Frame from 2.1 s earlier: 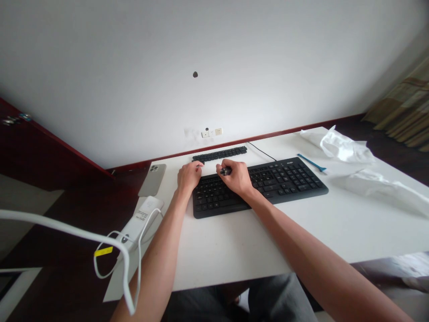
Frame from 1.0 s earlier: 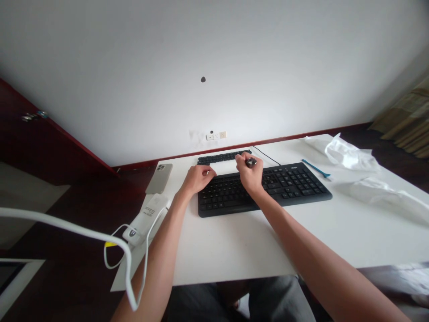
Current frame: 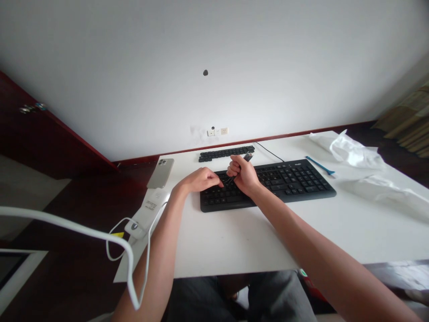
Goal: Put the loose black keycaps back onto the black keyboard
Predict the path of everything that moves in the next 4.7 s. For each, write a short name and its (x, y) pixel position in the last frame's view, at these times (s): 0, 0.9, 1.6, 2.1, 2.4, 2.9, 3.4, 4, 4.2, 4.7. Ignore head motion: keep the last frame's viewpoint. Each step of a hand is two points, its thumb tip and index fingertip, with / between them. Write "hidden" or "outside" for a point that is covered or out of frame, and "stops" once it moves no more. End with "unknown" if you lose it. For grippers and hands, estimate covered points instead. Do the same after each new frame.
black keycap puller tool: (242, 164) (232, 166) (228, 166) (234, 166) (239, 165) (238, 167) (251, 158) stops
black keycap: hidden hidden hidden hidden (218, 181) (216, 182) (216, 182) (208, 169) stops
left hand: (217, 181)/(223, 188) (219, 190)/(218, 191) (222, 193)/(220, 187) (226, 192)/(224, 188) (227, 192)/(226, 188) (225, 193)/(223, 187) (225, 193)/(223, 188) (209, 168)/(207, 169) (208, 166)/(206, 166) (205, 169)/(207, 167)
right hand: (230, 156)/(242, 165) (215, 165)/(229, 173) (210, 167)/(221, 177) (217, 165)/(230, 174) (223, 162)/(236, 171) (221, 166)/(233, 175) (240, 152)/(248, 163) stops

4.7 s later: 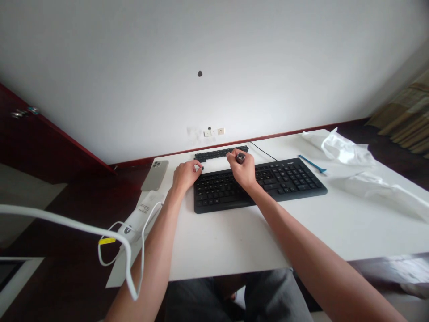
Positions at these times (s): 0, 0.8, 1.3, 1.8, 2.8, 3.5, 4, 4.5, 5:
black keycap puller tool: (240, 158) (240, 157) (240, 158) (240, 158) (244, 159) (236, 160) (233, 161) (227, 165) (228, 165)
black keycap: (202, 168) (207, 161) (207, 160) (206, 159) hidden hidden hidden hidden hidden
left hand: (199, 170)/(201, 169) (208, 162)/(209, 161) (206, 162)/(209, 161) (206, 161)/(208, 161) (216, 182)/(220, 187) (216, 185)/(221, 190) (214, 186)/(220, 188) (215, 187)/(217, 190) (216, 192)/(218, 192)
right hand: (230, 154)/(238, 165) (231, 153)/(239, 164) (230, 155)/(239, 164) (230, 154)/(239, 164) (237, 147)/(246, 157) (225, 155)/(237, 163) (221, 157)/(233, 166) (213, 167)/(227, 172) (215, 169)/(228, 174)

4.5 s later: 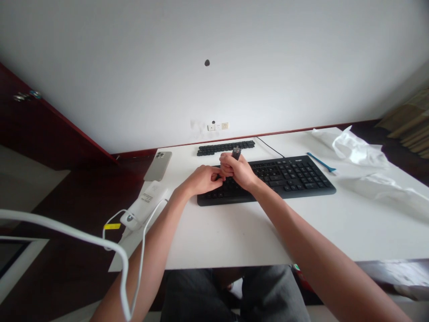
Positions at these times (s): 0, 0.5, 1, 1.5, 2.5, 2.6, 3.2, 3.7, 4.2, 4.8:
black keycap puller tool: (234, 157) (236, 158) (230, 160) (216, 161) (232, 161) (232, 161) (238, 157) (239, 156) (222, 153) (224, 162)
right hand: (220, 159)/(233, 165) (221, 161)/(234, 167) (217, 163)/(229, 169) (208, 165)/(216, 172) (214, 163)/(230, 170) (216, 162)/(231, 169) (221, 158)/(236, 164) (221, 158)/(236, 163) (210, 157)/(219, 164) (207, 166)/(220, 173)

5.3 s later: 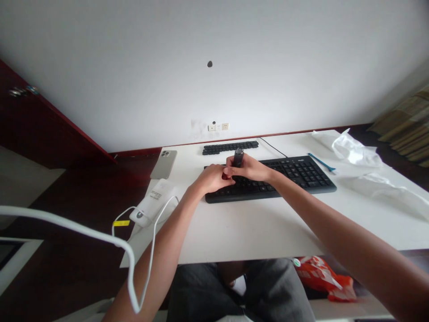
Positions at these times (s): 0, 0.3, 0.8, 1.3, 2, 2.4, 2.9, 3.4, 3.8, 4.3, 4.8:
black keycap puller tool: (238, 160) (243, 170) (233, 158) (233, 157) (239, 162) (242, 160) (245, 159) (247, 158) (251, 159) (244, 162) (249, 167)
right hand: (226, 172)/(231, 176) (239, 181)/(236, 178) (237, 176)/(236, 176) (238, 177)/(235, 172) (234, 177)/(233, 176) (236, 177)/(235, 176) (237, 176)/(235, 175) (238, 176)/(237, 175) (240, 177)/(237, 175) (236, 178)/(234, 177) (240, 180)/(236, 179)

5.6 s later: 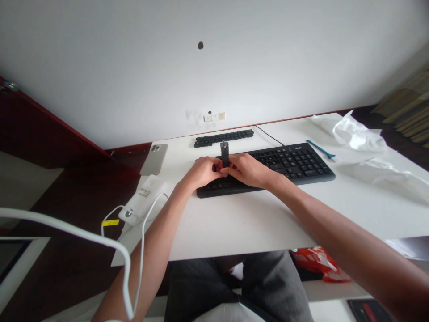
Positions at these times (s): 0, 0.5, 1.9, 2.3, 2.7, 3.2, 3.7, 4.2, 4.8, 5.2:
black keycap puller tool: (225, 155) (235, 152) (243, 153) (239, 154) (243, 147) (251, 150) stops
black keycap: hidden hidden hidden hidden hidden (212, 161) (214, 161) (206, 153) (217, 147) (214, 146)
left hand: (227, 175)/(223, 175) (228, 175)/(224, 175) (230, 176)/(228, 174) (227, 177)/(225, 175) (224, 169)/(226, 167) (220, 164)/(220, 164) (220, 164)/(221, 161) (209, 156)/(209, 153) (220, 149)/(223, 146) (217, 148)/(219, 145)
right hand: (225, 170)/(224, 171) (227, 169)/(226, 170) (232, 169)/(227, 166) (230, 171)/(225, 170) (229, 162)/(228, 161) (232, 154)/(232, 152) stops

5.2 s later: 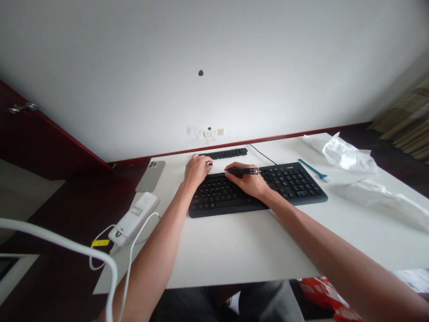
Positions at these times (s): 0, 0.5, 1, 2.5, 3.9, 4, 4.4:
black keycap puller tool: (243, 172) (243, 171) (243, 172) (243, 173) (250, 162) stops
left hand: (211, 166)/(214, 163) (209, 165)/(209, 161) (209, 164)/(208, 164) (211, 164)/(211, 165) (225, 177)/(225, 178) (226, 178)/(225, 183) (224, 177)/(222, 185)
right hand: (227, 174)/(225, 172) (227, 174)/(226, 173) (227, 174)/(226, 173) (227, 175)/(225, 173) (231, 164)/(231, 168) stops

